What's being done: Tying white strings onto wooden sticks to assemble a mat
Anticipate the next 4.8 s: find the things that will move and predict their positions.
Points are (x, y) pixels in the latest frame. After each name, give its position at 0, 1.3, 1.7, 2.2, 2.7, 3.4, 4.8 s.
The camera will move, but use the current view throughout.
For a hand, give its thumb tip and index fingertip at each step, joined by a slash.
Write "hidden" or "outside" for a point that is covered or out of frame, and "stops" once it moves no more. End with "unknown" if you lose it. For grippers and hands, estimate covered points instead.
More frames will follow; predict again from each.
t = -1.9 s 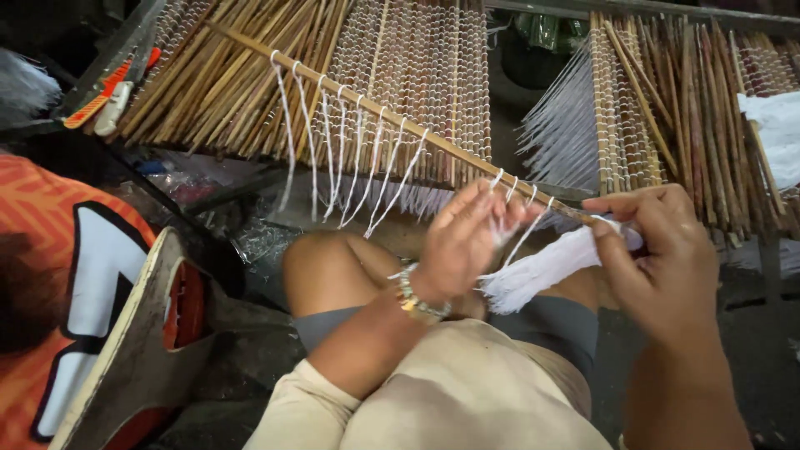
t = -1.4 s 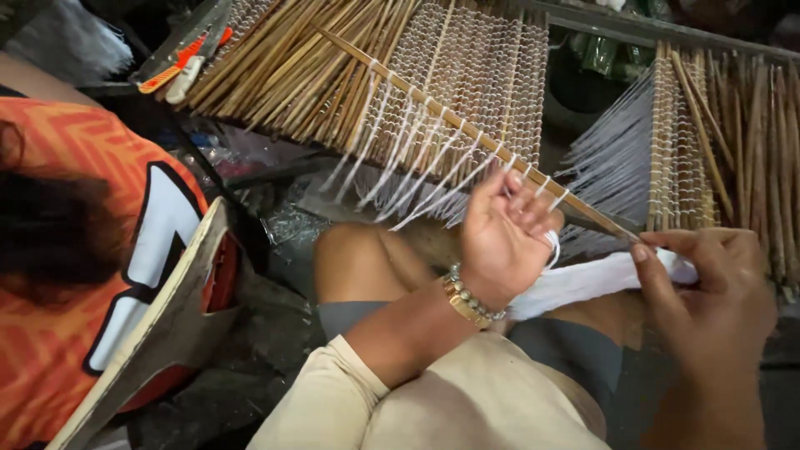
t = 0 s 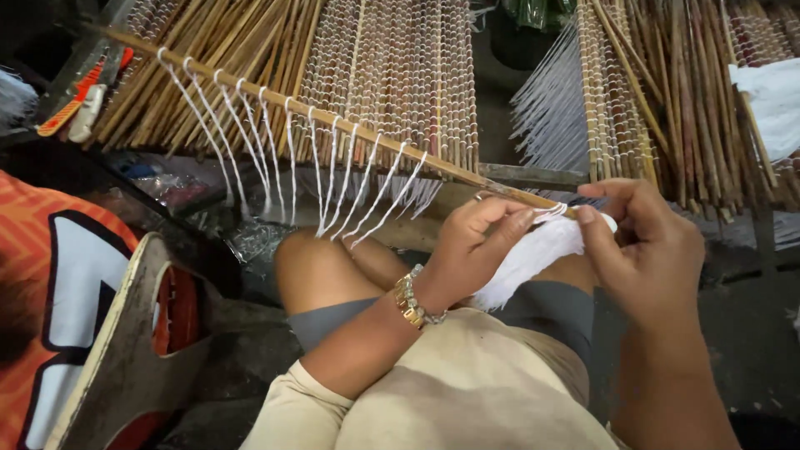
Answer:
wooden stick with white strings: (335, 121) (354, 91) (333, 101) (315, 104) (326, 98) (364, 111) (362, 94)
bundle of white strings: (540, 250) (550, 236) (539, 242) (544, 241) (541, 243) (536, 253) (533, 236)
left hand: (528, 217)/(539, 218) (542, 220)/(547, 216) (526, 211)/(533, 213) (543, 225)/(549, 214) (526, 222)/(525, 209) (490, 202)/(496, 202) (449, 159)/(452, 184)
right hand: (586, 210)/(585, 199) (585, 209)/(571, 204) (580, 210)/(564, 203) (565, 210)/(572, 214) (566, 209)/(580, 214) (596, 209)/(575, 195) (569, 205)/(571, 206)

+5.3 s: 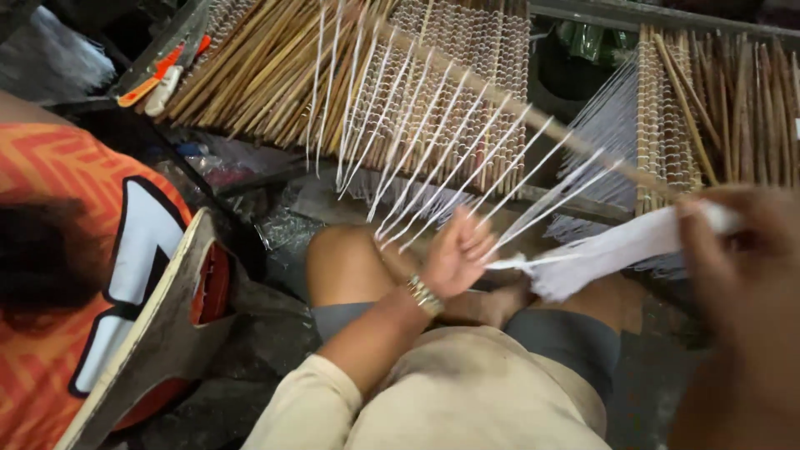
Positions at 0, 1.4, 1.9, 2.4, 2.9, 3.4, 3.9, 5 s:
wooden stick with white strings: (494, 95) (435, 85) (446, 89) (429, 130) (468, 153) (461, 98) (462, 85) (617, 68)
bundle of white strings: (625, 244) (600, 258) (587, 267) (699, 315) outside outside stops
left hand: (460, 209)/(464, 242) (593, 225)/(597, 233) (583, 224)/(589, 222) (495, 189)/(508, 184) (508, 220)/(517, 217) (590, 232)/(601, 225) (611, 249)/(614, 251) (571, 234)/(563, 264)
right hand: (686, 204)/(699, 200) (641, 233)/(636, 224) (648, 237)/(634, 220) outside outside (662, 261)/(645, 245) (640, 247)/(641, 239) (778, 223)/(753, 197)

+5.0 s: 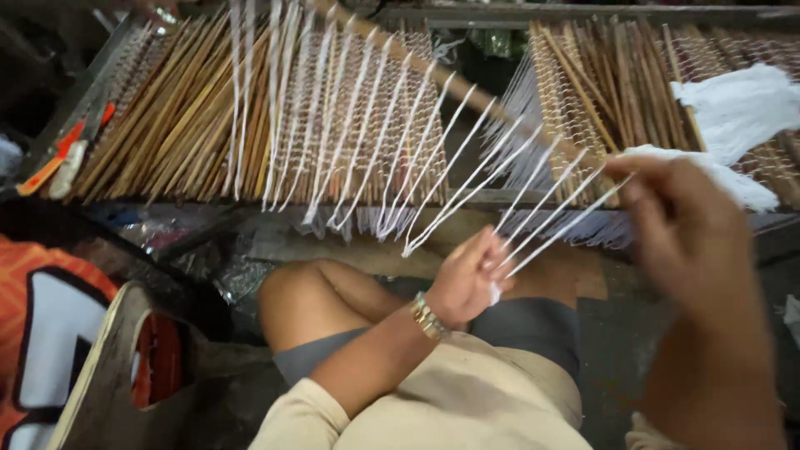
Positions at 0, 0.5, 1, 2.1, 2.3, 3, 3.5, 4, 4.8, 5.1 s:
wooden stick with white strings: (456, 87) (599, 3) hidden (454, 100) stops
bundle of white strings: (712, 175) (712, 175) (712, 175) (712, 175) (712, 175) (723, 175) (584, 289) (475, 284) (474, 242) (479, 230)
wooden stick: hidden hidden hidden hidden hidden hidden hidden (638, 77) (595, 294) (588, 294)
left hand: (489, 229)/(489, 259) (427, 278)/(431, 287) (426, 277)/(435, 291) (424, 281)/(433, 295) (423, 282)/(431, 295) (414, 285)/(420, 300) (583, 298)/(585, 225) (490, 255)/(480, 239) (475, 204)/(477, 190) (476, 212)/(477, 191)
right hand: (634, 189)/(611, 170) outside (709, 13)/(725, 2) (476, 175)/(477, 160) (463, 171)/(459, 163) (642, 162)/(641, 157) (580, 255)/(570, 233) (641, 156)/(648, 144) (532, 245)/(545, 249) (519, 237)/(533, 246)

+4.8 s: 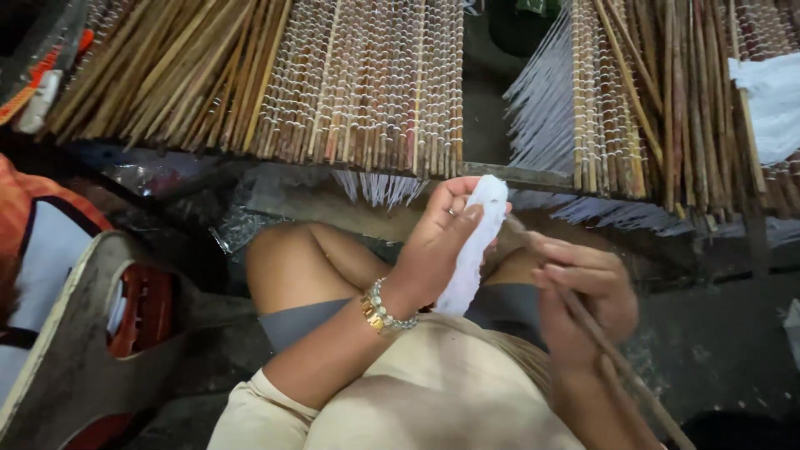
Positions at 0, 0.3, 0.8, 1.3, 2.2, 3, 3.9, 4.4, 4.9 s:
bundle of white strings: (472, 247) (478, 235) (496, 241) (499, 265) (510, 257) (487, 267) (494, 265) (492, 267) (494, 259)
wooden stick: (600, 337) (592, 335) (609, 341) (628, 320) (439, 206) (478, 218) (483, 207) (482, 207) (499, 205)
left hand: (478, 209)/(483, 191) (478, 218)/(483, 192) (487, 229)/(496, 212) (515, 250)/(512, 226) (332, 163)/(361, 139) (493, 244)/(501, 239) (492, 239)/(499, 232) (496, 236)/(505, 232) (450, 198)/(468, 204)
right hand: (537, 269)/(551, 275) (522, 257)/(537, 268) (528, 260)/(554, 267) (526, 260)/(553, 258) (553, 245)/(549, 236) (521, 230)/(533, 208) (538, 215)/(519, 219) (517, 227)/(524, 223) (530, 222)/(536, 218)

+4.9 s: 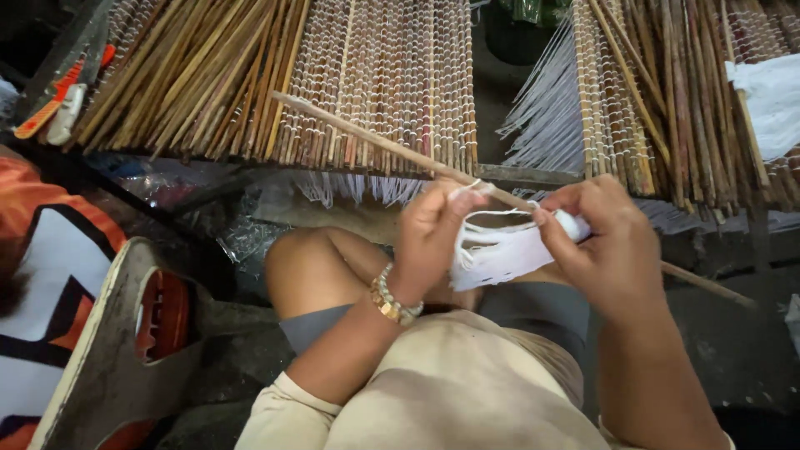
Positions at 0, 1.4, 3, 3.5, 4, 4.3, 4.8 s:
bundle of white strings: (515, 250) (525, 251) (540, 248) (539, 241) (538, 233) (537, 228) (517, 242)
wooden stick: (512, 201) (520, 196) (545, 199) (537, 184) (528, 166) (522, 154) (500, 204)
left hand: (468, 195)/(484, 201) (489, 215)/(494, 218) (369, 153)/(379, 160) (356, 169)/(375, 192) (492, 215)/(514, 215) (443, 219)/(453, 216) (483, 224)/(490, 224)
right hand: (543, 216)/(549, 213) (544, 210)/(574, 213) (572, 206)/(572, 193) unknown

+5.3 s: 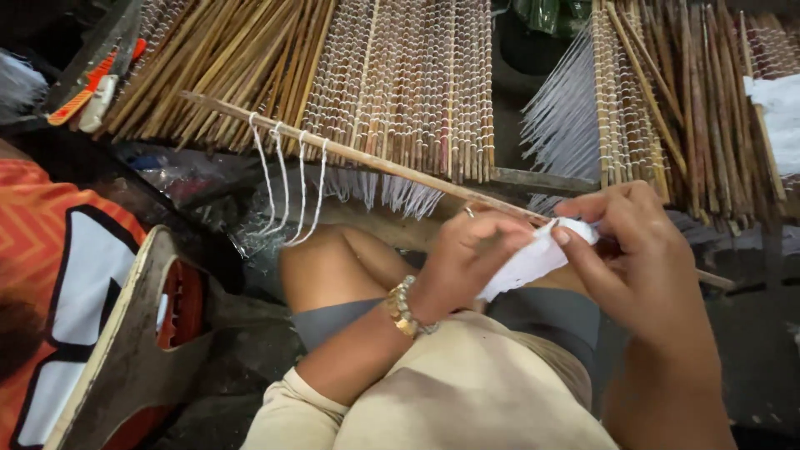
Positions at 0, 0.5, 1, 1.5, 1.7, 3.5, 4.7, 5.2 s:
bundle of white strings: (538, 259) (526, 257) (530, 260) (531, 261) (538, 259) (597, 241) (543, 248) (536, 258)
wooden stick: (456, 191) (460, 182) (475, 184) (473, 184) (486, 187) (561, 128) (402, 149) (413, 148)
left hand: (525, 236)/(533, 239) (494, 216)/(509, 220) (499, 212)/(518, 215) (481, 208)/(493, 203) (483, 211)/(492, 215) (461, 237)/(471, 240) (544, 229)/(551, 229) (502, 209)/(517, 212)
right hand: (563, 230)/(577, 232) (578, 222)/(573, 235) (562, 223)/(581, 232) (557, 222)/(581, 229) (564, 225)/(569, 209) (656, 174)/(657, 159) (582, 215)/(566, 209) (556, 218)/(571, 216)

